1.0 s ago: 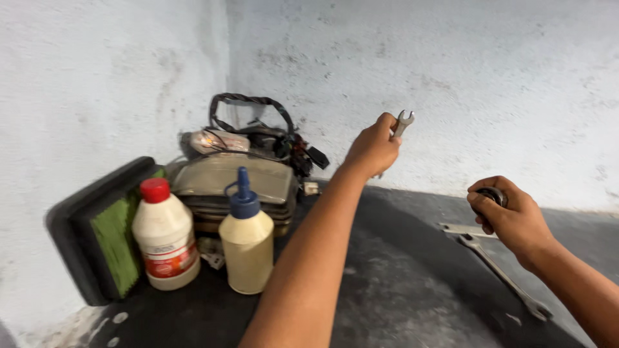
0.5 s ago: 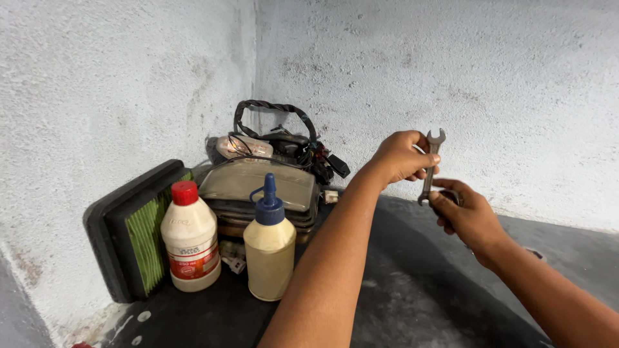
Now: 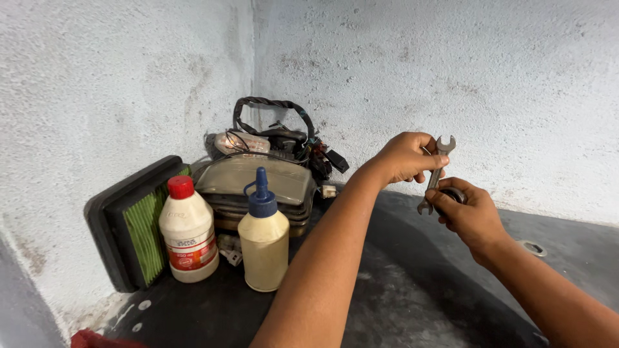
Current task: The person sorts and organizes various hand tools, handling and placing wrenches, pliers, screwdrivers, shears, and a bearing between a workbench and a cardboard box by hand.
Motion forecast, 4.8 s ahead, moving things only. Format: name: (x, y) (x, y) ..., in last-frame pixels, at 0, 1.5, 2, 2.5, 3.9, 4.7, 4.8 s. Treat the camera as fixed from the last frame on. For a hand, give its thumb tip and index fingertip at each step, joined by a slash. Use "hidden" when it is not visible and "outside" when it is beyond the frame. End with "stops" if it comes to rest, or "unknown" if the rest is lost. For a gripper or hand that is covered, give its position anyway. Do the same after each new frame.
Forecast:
small open-ended wrench: (436, 175) (480, 200) (488, 199) (488, 174) (508, 165) (549, 204) (560, 230)
round ball bearing: (451, 197) (499, 211) (507, 210) (508, 193) (530, 190) outside outside
flat wrench with ring end: (517, 246) (517, 246) (486, 240) hidden hidden (399, 223) (399, 223)
left hand: (446, 160)/(439, 160) (438, 240)/(432, 229) (447, 249)/(432, 229) (452, 249)/(452, 220) (502, 169)/(483, 156) (563, 194)/(559, 199) (564, 223)/(563, 229)
right hand: (428, 192)/(429, 194) (485, 214)/(483, 218) (488, 212)/(488, 217) (491, 186)/(486, 190) (506, 183)/(503, 183) outside outside

